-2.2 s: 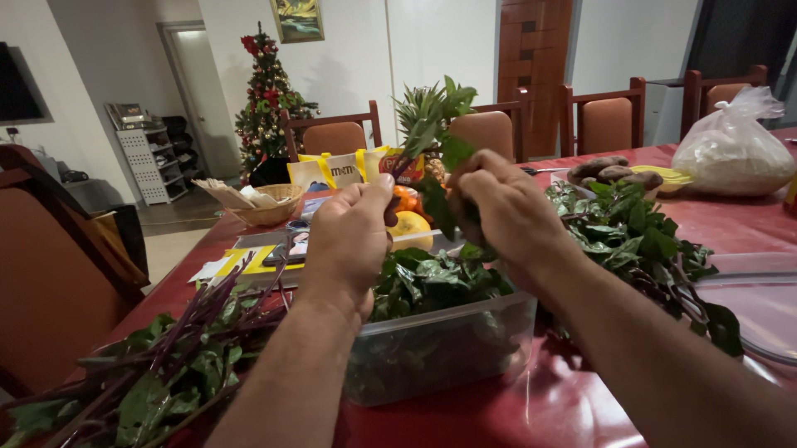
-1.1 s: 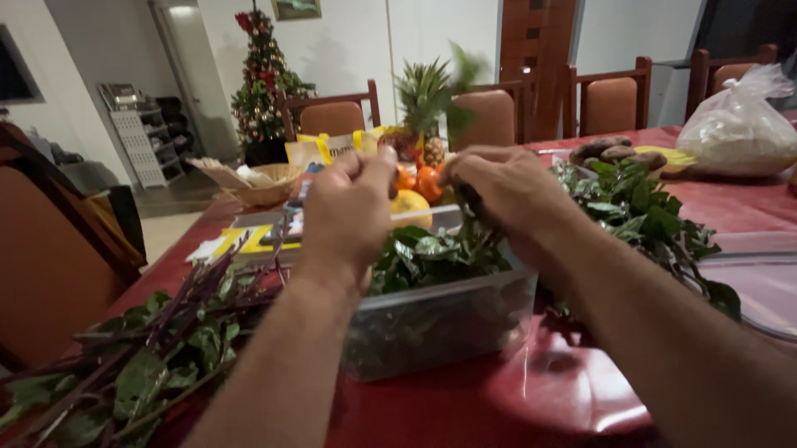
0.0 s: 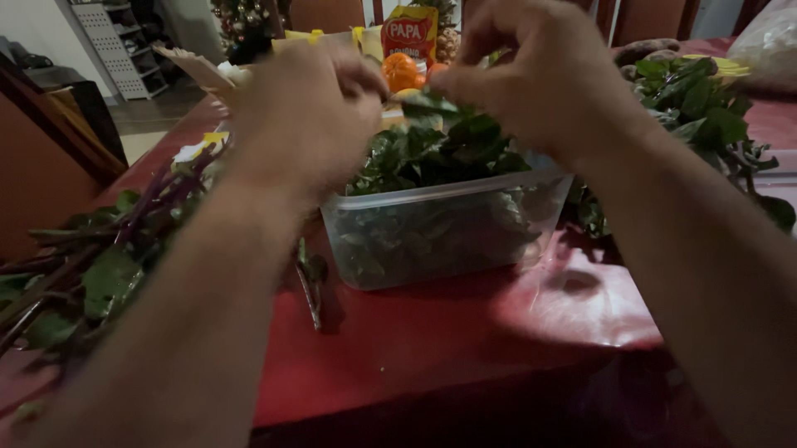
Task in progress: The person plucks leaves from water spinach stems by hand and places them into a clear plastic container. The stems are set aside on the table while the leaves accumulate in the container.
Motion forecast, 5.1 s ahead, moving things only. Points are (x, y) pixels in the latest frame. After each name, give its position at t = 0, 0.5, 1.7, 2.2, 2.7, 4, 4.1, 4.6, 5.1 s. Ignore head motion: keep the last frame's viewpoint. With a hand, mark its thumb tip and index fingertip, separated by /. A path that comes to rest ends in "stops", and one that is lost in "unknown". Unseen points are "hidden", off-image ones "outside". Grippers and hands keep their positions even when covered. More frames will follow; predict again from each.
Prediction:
purple water spinach stem: (405, 100) (422, 118) (417, 86) (415, 69) (438, 82) (420, 84) (422, 90) (362, 90) hidden
handful of green leaves: hidden hidden hidden (461, 142) (461, 126) hidden hidden (490, 95) (467, 141)
left hand: (385, 95)/(390, 89) (404, 125)/(408, 104) (387, 87)/(377, 79) (393, 75)/(385, 87) (428, 94)/(420, 94) (404, 90)/(398, 89) (407, 88)/(399, 90) (402, 69)/(397, 67) (337, 75)/(310, 56)
right hand: (438, 81)/(461, 71) (437, 132)/(434, 105) (485, 61)/(477, 53) (447, 85)/(442, 78) (453, 88)/(436, 97) (436, 90)/(418, 57) (435, 98)/(424, 77) (479, 46)/(452, 64) (541, 102)/(518, 82)

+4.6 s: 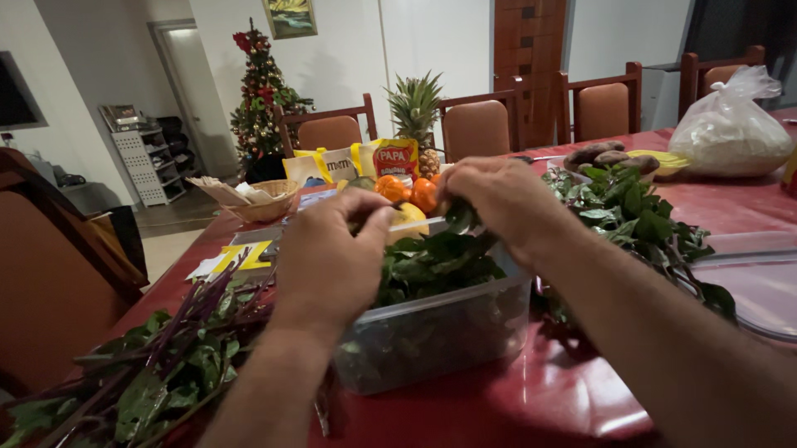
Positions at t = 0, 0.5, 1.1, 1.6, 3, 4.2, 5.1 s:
purple water spinach stem: hidden hidden (493, 231) (426, 174) (441, 163) (424, 147) (407, 139)
handful of green leaves: (461, 217) (447, 254) hidden hidden hidden hidden hidden
left hand: (388, 212)/(385, 207) (339, 214)/(317, 198) (451, 261)/(443, 246) (399, 197)/(406, 196) (405, 199)/(419, 201) (415, 200)/(410, 192) (373, 177)/(396, 188)
right hand: (448, 184)/(429, 195) (499, 224)/(482, 205) (547, 190)/(533, 195) (500, 184)/(493, 184) (454, 185)/(433, 170) (432, 192)/(421, 199) (458, 164)/(448, 154)

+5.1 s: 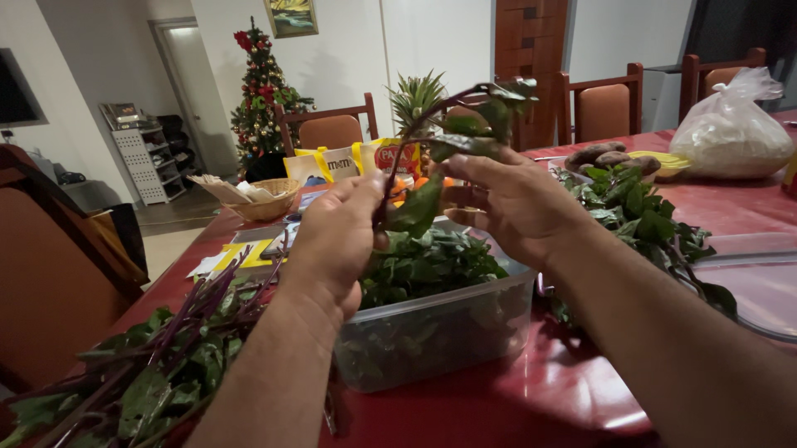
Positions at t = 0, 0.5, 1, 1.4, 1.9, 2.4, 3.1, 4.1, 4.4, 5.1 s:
purple water spinach stem: (408, 134) (386, 122) (369, 110) (376, 113) (418, 134) (418, 159) (373, 166) (418, 166) (354, 167) (394, 195)
handful of green leaves: hidden hidden hidden hidden hidden hidden (509, 144) (486, 182) (479, 192) (436, 225)
left hand: (374, 172)/(397, 183) (379, 189)/(400, 187) (366, 189)/(386, 192) (369, 183)/(385, 192) (392, 190)/(401, 186) (380, 196)/(381, 212) (350, 201)/(354, 223) (402, 174)/(404, 187) (340, 176)/(362, 192) (384, 197)/(391, 210)
right hand: (460, 159)/(449, 149) (444, 183)/(423, 157) (428, 196)/(413, 187) (481, 150)/(470, 137) (457, 130)/(439, 128) (429, 169)/(416, 186) (465, 161)/(473, 158) (430, 177)/(426, 202) (470, 157)/(460, 169) (419, 195)/(408, 206)

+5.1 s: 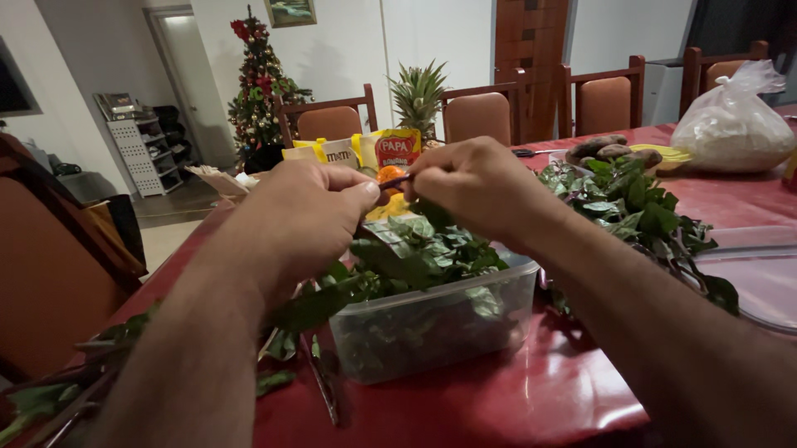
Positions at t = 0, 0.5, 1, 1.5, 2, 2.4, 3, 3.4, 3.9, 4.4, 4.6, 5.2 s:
purple water spinach stem: (394, 183) (283, 256) hidden hidden hidden hidden hidden hidden hidden hidden hidden hidden
purple water spinach stem: hidden hidden hidden (454, 110) (409, 122) (427, 126) (442, 135) (442, 139) (429, 134) (447, 136) (452, 134) (417, 106)
handful of green leaves: (436, 214) (422, 238) hidden hidden hidden hidden hidden hidden hidden hidden hidden hidden
left hand: (383, 184)/(390, 198) (291, 191)/(282, 168) (380, 201)/(371, 191) (442, 160)/(427, 156) (380, 173)/(387, 179) (398, 174)/(405, 188) (405, 180)/(412, 191) (399, 178)/(411, 195) (401, 192)/(407, 193) (412, 182)/(422, 198) (404, 175)/(417, 192) (379, 166)/(387, 184)
right hand: (418, 182)/(408, 194) (433, 185)/(410, 179) (537, 217)/(545, 214) (434, 103)/(438, 73) (443, 141)/(440, 123) (439, 149)/(444, 124) (452, 154)/(435, 161) (473, 147)/(450, 162) (421, 184)/(414, 169) (434, 187)/(428, 180) (447, 182)/(443, 188) (465, 143)/(462, 133)

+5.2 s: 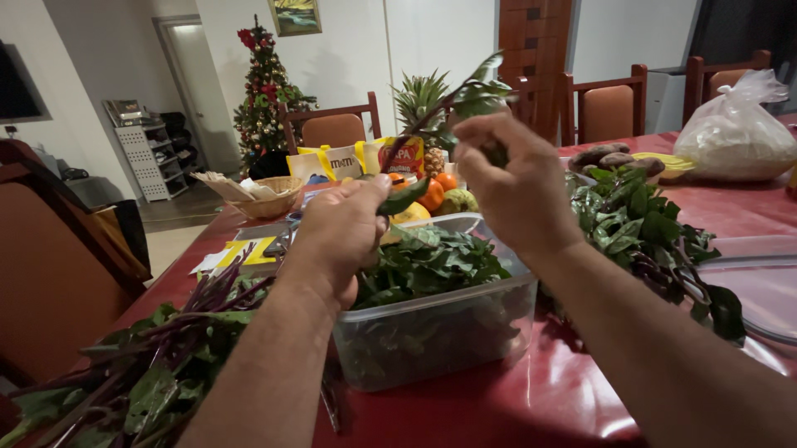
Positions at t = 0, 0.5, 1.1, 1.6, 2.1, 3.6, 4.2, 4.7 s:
purple water spinach stem: (421, 122) (445, 157) (448, 159) (392, 141) (372, 184) (406, 190) (398, 187) (392, 189)
handful of green leaves: (494, 152) (482, 168) (469, 184) (514, 177) (421, 200) hidden (477, 204) (464, 262)
left hand: (384, 180)/(391, 196) (408, 188)/(422, 207) (409, 185)/(420, 204) (336, 191)/(340, 198) (331, 226)/(331, 244) (385, 198)/(392, 200) (380, 195)/(379, 202) (376, 197)/(370, 211)
right hand: (468, 157)/(465, 148) (463, 164)/(450, 169) (474, 161)/(458, 171) (523, 152)/(507, 164) (419, 184)/(428, 175) (419, 192)/(415, 179) (460, 176)/(451, 177) (429, 182)/(420, 154)

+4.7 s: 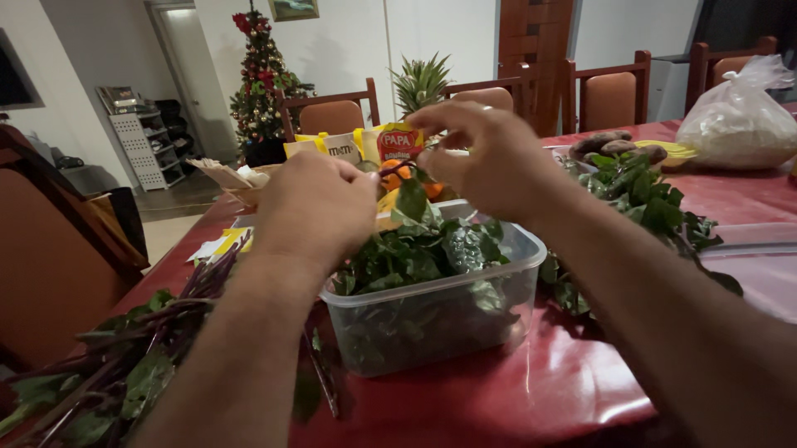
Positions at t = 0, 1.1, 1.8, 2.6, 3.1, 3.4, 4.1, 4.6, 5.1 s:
purple water spinach stem: hidden hidden (550, 150) (387, 127) (396, 124) (363, 115) (421, 155) (430, 145) (427, 144)
left hand: (376, 177)/(370, 193) (314, 172)/(306, 157) (399, 186)/(398, 192) (399, 171)/(410, 170) (402, 188)/(409, 173) (392, 187)/(397, 167) (387, 175)/(403, 196) (401, 170)/(417, 177) (394, 169)/(404, 154)
right hand: (430, 163)/(421, 135) (469, 167)/(463, 164) (539, 188)/(544, 174) (449, 138)/(453, 127) (426, 158)/(421, 155) (425, 168)/(414, 162) (448, 164)/(449, 154) (446, 165)/(439, 153) (476, 130)/(466, 131)

